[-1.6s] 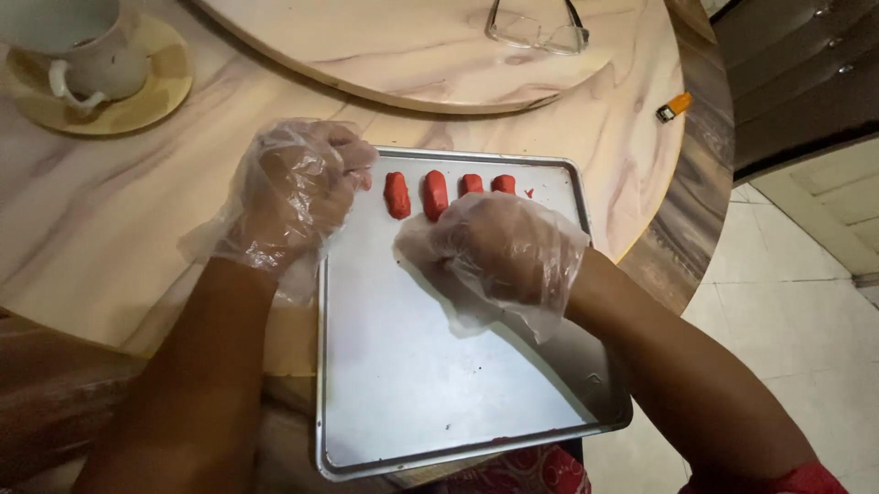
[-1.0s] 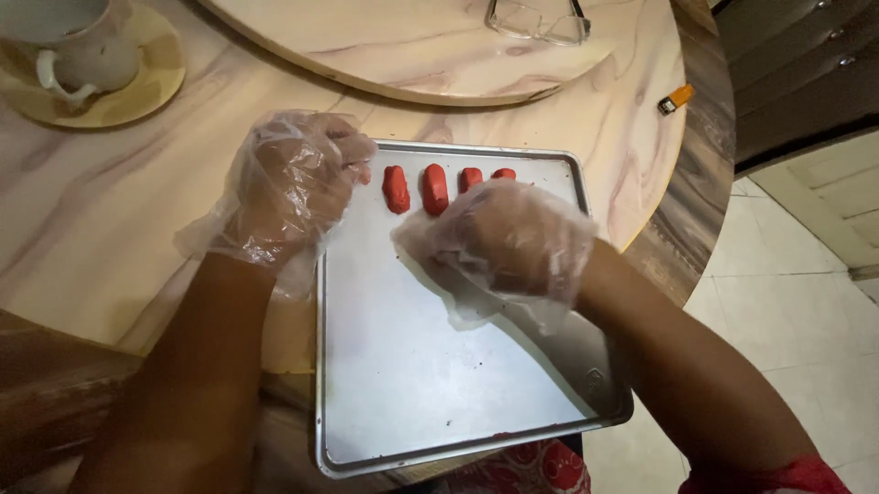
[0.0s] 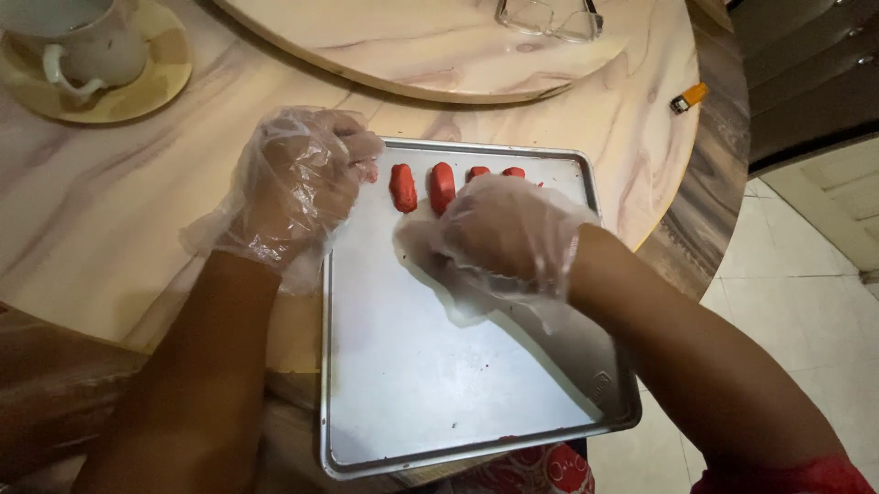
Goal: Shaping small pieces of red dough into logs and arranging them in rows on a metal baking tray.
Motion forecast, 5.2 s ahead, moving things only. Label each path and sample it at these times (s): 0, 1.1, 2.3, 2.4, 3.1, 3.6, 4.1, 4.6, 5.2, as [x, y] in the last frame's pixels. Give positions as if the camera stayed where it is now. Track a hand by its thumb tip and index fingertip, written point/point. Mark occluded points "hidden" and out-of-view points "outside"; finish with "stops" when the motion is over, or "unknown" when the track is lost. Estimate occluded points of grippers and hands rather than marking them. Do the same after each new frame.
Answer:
metal baking tray: [471, 298] [471, 298] [471, 298] [471, 298] [471, 298] [471, 298] [471, 298] [471, 298] [485, 287]
left hand: [320, 188]/[320, 145] [321, 233]/[344, 173] [317, 150]/[356, 134] [302, 162]/[349, 136] [262, 213]/[327, 133] [344, 145]/[341, 131] [338, 145]/[345, 149] [342, 161]/[363, 147] [347, 153]/[337, 153]
right hand: [445, 267]/[447, 248] [500, 186]/[484, 202] [541, 262]/[508, 256] [522, 262]/[505, 259] [443, 236]/[445, 218] [458, 262]/[471, 248] [506, 304]/[514, 271] [513, 215]/[501, 193] [590, 191]/[581, 175]

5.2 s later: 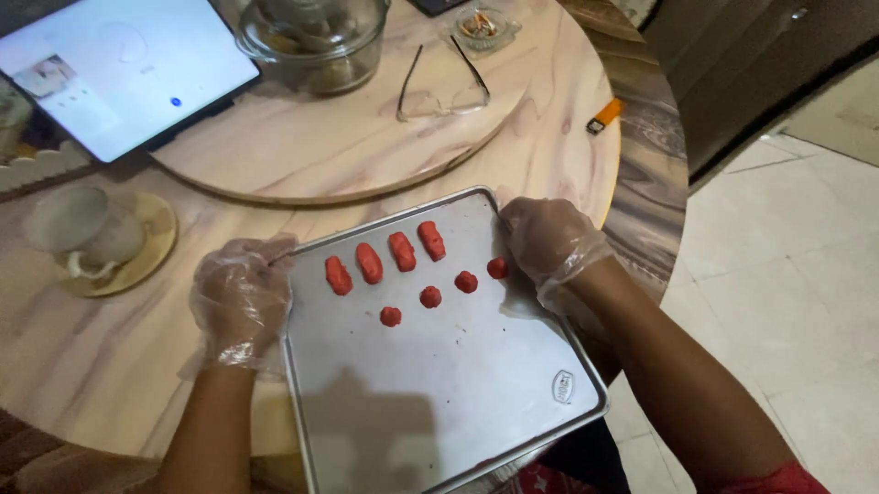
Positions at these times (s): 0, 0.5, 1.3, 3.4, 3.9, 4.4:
metal baking tray: [433, 343] [435, 339] [436, 344] [405, 345] [400, 345] [390, 347]
left hand: [288, 261]/[283, 262] [283, 271]/[292, 262] [302, 264]/[296, 275] [271, 259]/[287, 264] [276, 254]/[271, 267] [254, 275]/[240, 270]
right hand: [509, 232]/[501, 219] [438, 248]/[450, 234] [435, 236]/[438, 247] [474, 357]/[491, 360] [487, 354]/[469, 348] [404, 316]/[405, 330]

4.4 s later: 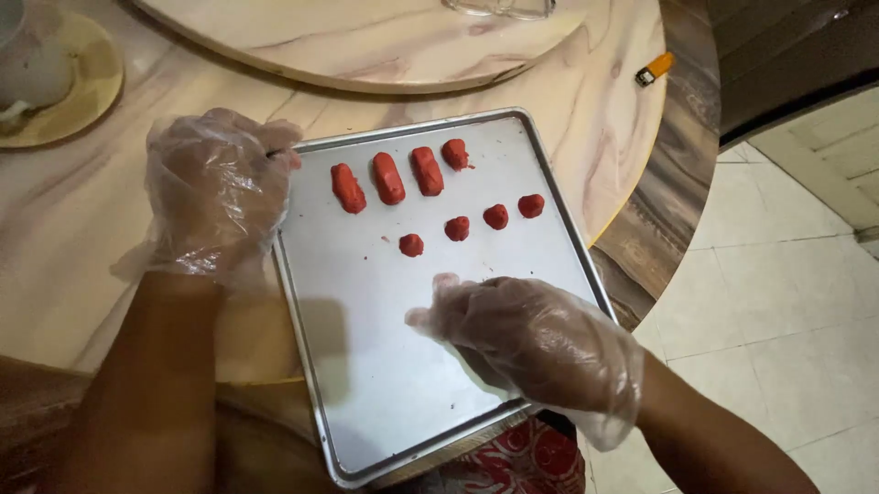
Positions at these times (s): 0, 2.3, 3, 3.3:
left hand: [260, 165]/[243, 154] [112, 275]/[165, 140] [106, 273]/[168, 139] [112, 269]/[175, 136]
right hand: [460, 250]/[459, 268] [427, 340]/[447, 314] [394, 297]/[420, 292] [420, 296]/[358, 292]

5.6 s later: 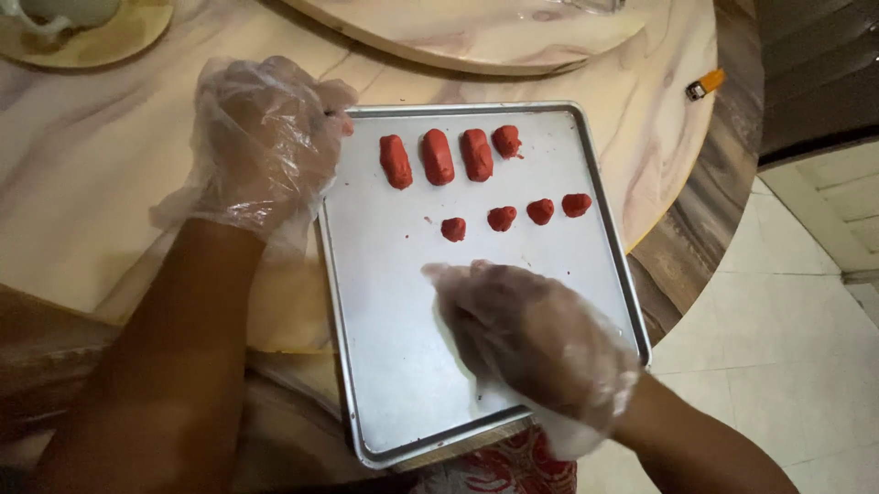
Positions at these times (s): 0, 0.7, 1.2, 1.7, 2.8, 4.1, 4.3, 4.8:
rounded red dough piece: hidden [480, 305] [468, 281] [453, 253] [427, 236] stops
left hand: [156, 218]/[242, 83] [160, 216]/[255, 80] [160, 221]/[235, 76] [324, 109]/[307, 107] [238, 112]/[321, 90] [443, 239]/[436, 231] [440, 242]/[430, 225] [438, 237]/[436, 254]
right hand: [448, 287]/[431, 301] [498, 292]/[485, 308] [469, 321]/[452, 288] [441, 245]/[430, 270] [722, 160]/[700, 113] [619, 116]/[617, 110] [632, 115]/[633, 112] [629, 114]/[625, 111]

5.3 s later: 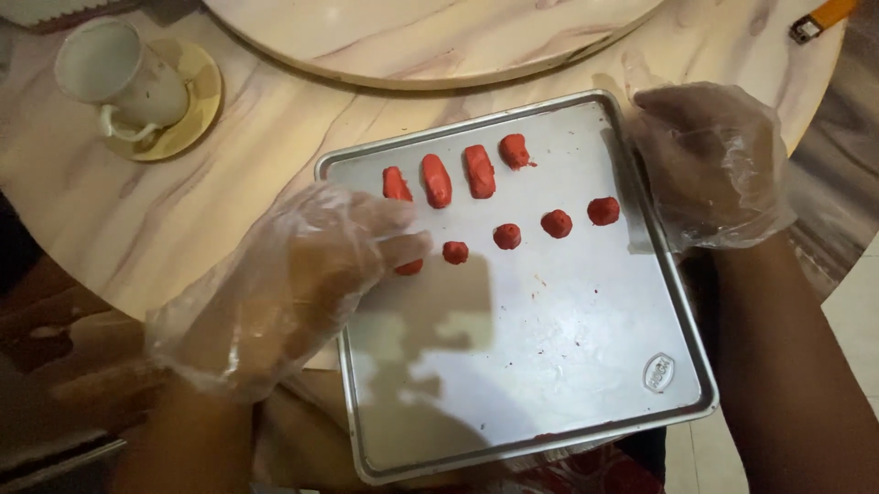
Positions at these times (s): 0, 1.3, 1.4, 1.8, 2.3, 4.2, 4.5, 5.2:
metal baking tray: [507, 284] [513, 282] [513, 284] [516, 284] [513, 284] [501, 293] [499, 296] [480, 300]
left hand: [410, 257]/[430, 254] [426, 268]/[397, 282] [413, 256]/[395, 267] [376, 249]/[384, 200] [372, 189]/[384, 216] [256, 225]/[312, 227] [287, 167]/[268, 181] [250, 276]/[261, 174]
right hand: [644, 102]/[641, 102] [654, 110]/[650, 104] [658, 110]/[653, 108] [663, 109]/[656, 108] [657, 120]/[645, 115] [658, 119]/[640, 115] [557, 213]/[543, 141] [461, 148]/[468, 161]

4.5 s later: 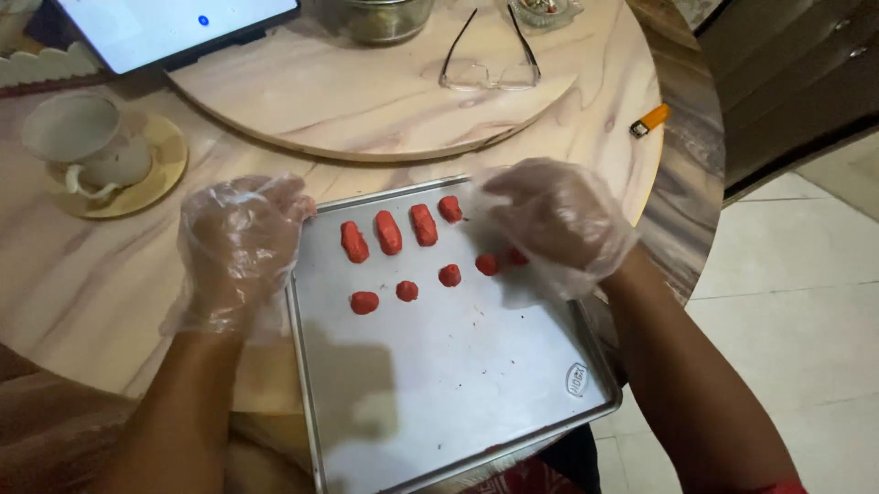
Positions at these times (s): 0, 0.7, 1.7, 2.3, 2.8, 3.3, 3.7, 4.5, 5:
metal baking tray: [448, 332] [400, 332] [415, 330] [413, 332] [414, 327] [412, 327] [420, 325] [421, 331] [432, 329]
stubby red dough log: [449, 209] hidden hidden [546, 310] [545, 309] [544, 308] hidden hidden [518, 197]
left hand: [268, 220]/[250, 232] [225, 318]/[244, 226] [235, 213]/[238, 188] [203, 225]/[232, 205] [282, 218]/[299, 212] [246, 229]/[262, 207] [296, 219]/[307, 209] [222, 230]/[295, 203] [283, 220]/[305, 208]
right hand: [491, 251]/[476, 200] [413, 207]/[419, 216] [555, 309]/[551, 312] [538, 298]/[529, 294] [524, 297]/[526, 303] [585, 278]/[578, 287] [544, 329]/[511, 290] [518, 329]/[481, 287] [508, 191]/[501, 195]

